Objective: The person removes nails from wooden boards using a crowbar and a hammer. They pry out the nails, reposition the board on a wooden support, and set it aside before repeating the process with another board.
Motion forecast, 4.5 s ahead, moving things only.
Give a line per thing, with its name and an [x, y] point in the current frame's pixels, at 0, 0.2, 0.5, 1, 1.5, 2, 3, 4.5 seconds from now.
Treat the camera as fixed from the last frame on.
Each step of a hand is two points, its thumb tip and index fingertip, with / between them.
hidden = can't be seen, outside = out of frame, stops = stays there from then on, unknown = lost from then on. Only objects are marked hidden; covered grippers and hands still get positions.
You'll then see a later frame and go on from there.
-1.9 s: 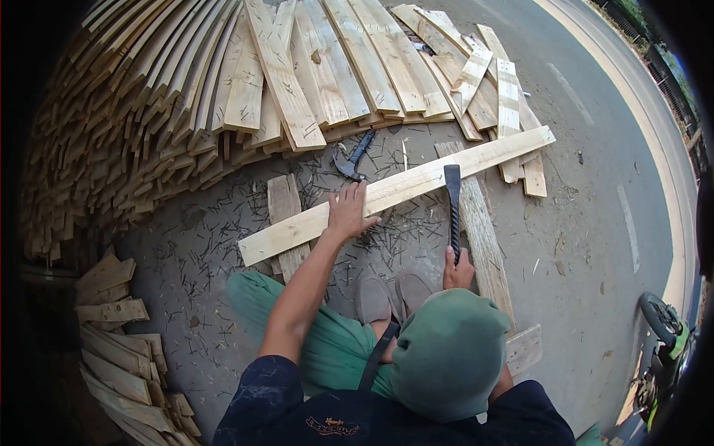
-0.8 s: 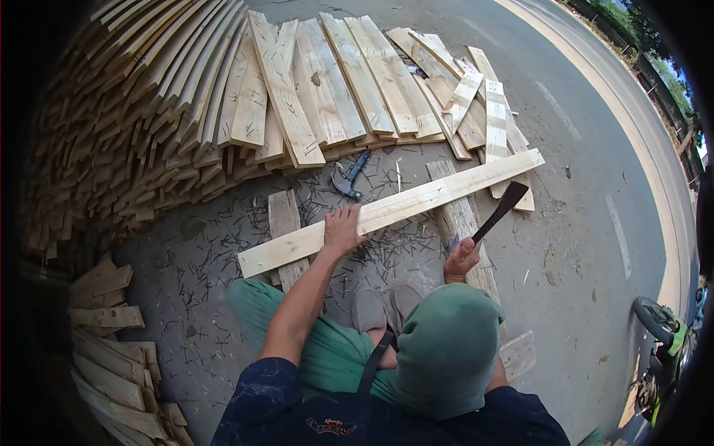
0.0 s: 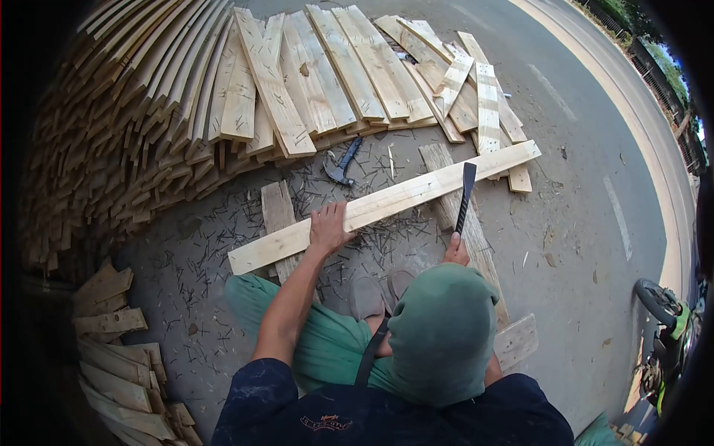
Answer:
black steel crowbar: [462, 215] [484, 225] [464, 209] [467, 206] [477, 203] [483, 180] [453, 149] [447, 166]
left hand: [355, 237]/[344, 204] [354, 230]/[344, 198] [357, 234]/[346, 202] [357, 234]/[346, 203] [354, 237]/[346, 205] [370, 241]/[358, 203] [376, 235]/[363, 204] [376, 234]/[364, 203]
right hand: [457, 236]/[454, 247] [463, 226]/[458, 231] [457, 230]/[453, 240] [457, 228]/[452, 240] [461, 216]/[455, 233] [469, 169]/[471, 190] [441, 147]/[448, 168] [437, 163]/[442, 177]

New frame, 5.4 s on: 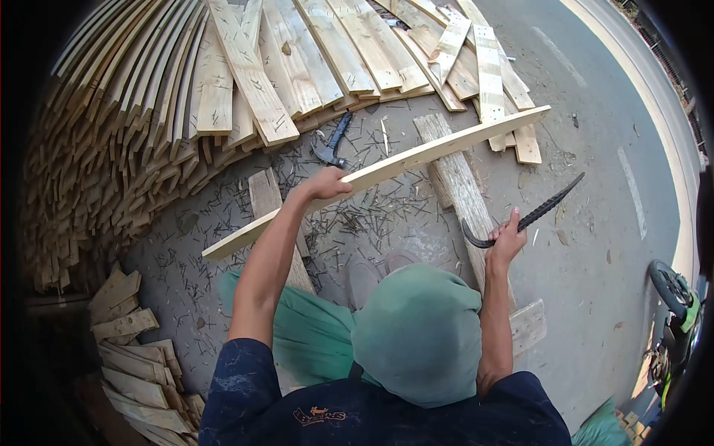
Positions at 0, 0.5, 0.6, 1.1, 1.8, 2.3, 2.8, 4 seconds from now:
black steel crowbar: [524, 221] [494, 229] [485, 223] [453, 207] [494, 203] [506, 190] [482, 232] [543, 222]
narrow pale wooden board: [377, 173] [380, 166] [380, 168] [379, 188] [378, 196] [378, 197] [371, 175] [371, 198]
left hand: [348, 190]/[349, 184] [345, 182]/[341, 184] [348, 183]/[346, 182] [360, 211]/[362, 187] [358, 216]/[363, 189] [358, 218]/[364, 190] [350, 194]/[350, 178] [372, 230]/[372, 183]
right hand: [519, 208]/[511, 226] [478, 239]/[473, 251] [470, 236]/[466, 249] [447, 225]/[454, 239] [476, 217]/[474, 226] [488, 201]/[483, 212] [472, 251]/[470, 267] [537, 226]/[530, 243]

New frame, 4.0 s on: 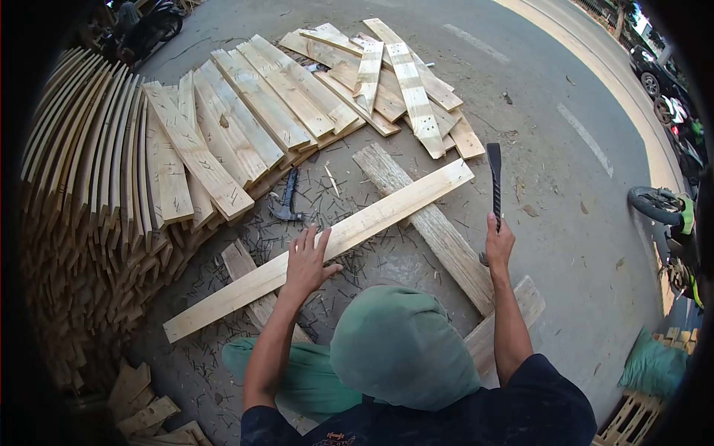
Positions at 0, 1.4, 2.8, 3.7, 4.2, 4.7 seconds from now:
black steel crowbar: [496, 207] [495, 198] hidden [462, 217] [491, 195] [502, 206]
narrow pale wooden board: [330, 242] [332, 258] hidden [324, 256] stops
left hand: [341, 269]/[327, 228] [358, 262]/[358, 227] unknown

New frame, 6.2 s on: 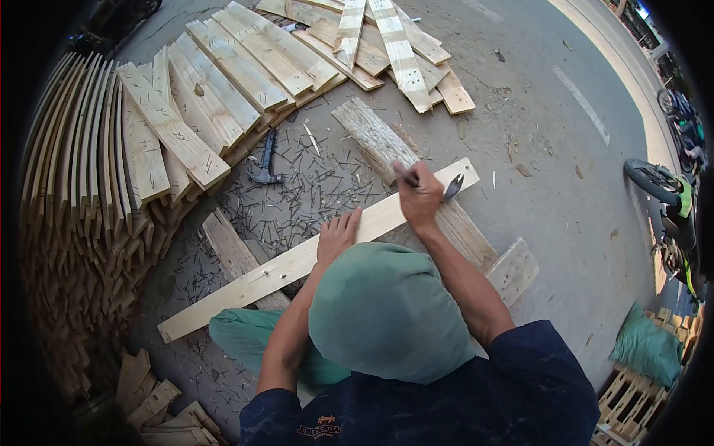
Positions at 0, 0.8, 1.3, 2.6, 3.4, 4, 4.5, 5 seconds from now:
black steel crowbar: [422, 184] [499, 171] [460, 136] [325, 230] [329, 211] [347, 197] [393, 184] [411, 198]
narrow pale wooden board: [324, 248] [323, 248] [322, 249] [287, 253] [288, 252] [287, 252] [295, 248] [286, 253]
left hand: [367, 240]/[355, 211] [368, 245]/[353, 207] [367, 244]/[355, 208] [304, 272]/[280, 229] [301, 268]/[280, 231] [299, 265]/[278, 229] [348, 266]/[342, 228] [315, 249]/[283, 216]
right hand: [411, 162]/[421, 177] [519, 124]/[517, 140] [451, 127]/[453, 148] [333, 175]/[340, 194] [336, 129]/[344, 161] [382, 123]/[376, 147] [435, 115]/[428, 144] [469, 154]/[461, 174]

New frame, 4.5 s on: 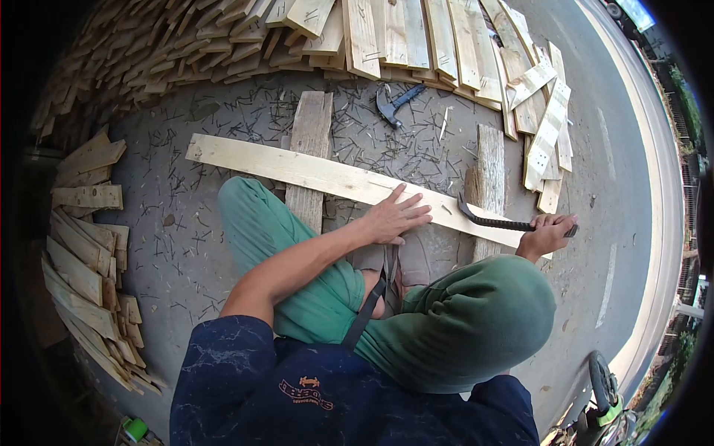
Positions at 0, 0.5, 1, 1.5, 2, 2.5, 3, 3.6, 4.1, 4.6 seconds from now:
black steel crowbar: [510, 225] [497, 242] [490, 211] [304, 142] [240, 136] [298, 142] [420, 157] [253, 109] [372, 159] [508, 241]
narrow pale wooden board: [374, 190] [364, 186] [400, 187] [388, 186] [386, 183] [394, 185] [394, 185] [399, 185] [394, 181] [423, 195]
left hand: [400, 243]/[429, 213] [392, 206]/[393, 158] [413, 219]/[430, 179] [392, 214]/[399, 171] [397, 201]/[400, 172] [403, 206]/[404, 170] [402, 208]/[407, 170] [409, 195]/[410, 175] [401, 198]/[404, 172] [399, 207]/[408, 171]
right hand: [576, 217]/[556, 226] [558, 253]/[543, 259] [544, 189]/[536, 210] [299, 102]/[332, 119] [227, 116]/[260, 123] [317, 105]/[331, 122] [489, 139]/[484, 155] [230, 93]/[250, 99] [432, 111]/[433, 124] [539, 215]/[543, 234]

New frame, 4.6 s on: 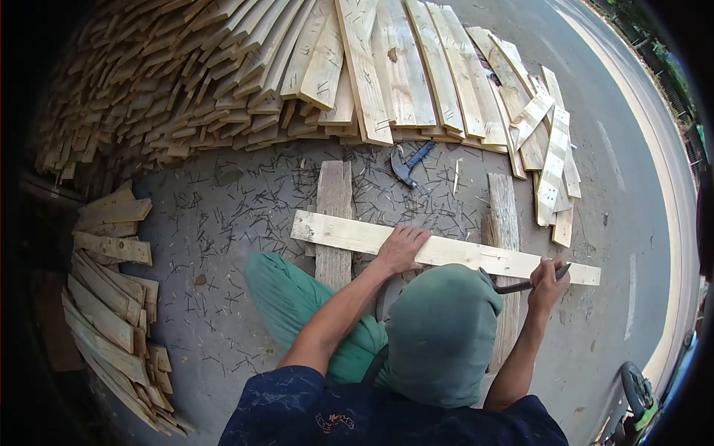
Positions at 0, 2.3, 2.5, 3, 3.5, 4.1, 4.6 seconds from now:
black steel crowbar: [521, 287] hidden hidden hidden [450, 294] [549, 256] [510, 277]
narrow pale wooden board: [442, 252] hidden [94, 412] [96, 414] [79, 368] [93, 343] hidden
left hand: [421, 265]/[427, 232] [131, 403]/[110, 403] [153, 419]/[134, 424] [150, 378]/[133, 379] [129, 335]/[116, 337] [273, 234]/[260, 211] [386, 149]/[366, 145]
right hand: [548, 258]/[552, 274] [488, 267]/[492, 263] [486, 267]/[490, 266] [481, 257]/[485, 264] [498, 253]/[500, 269] [548, 239]/[545, 256] [526, 264]/[522, 276]

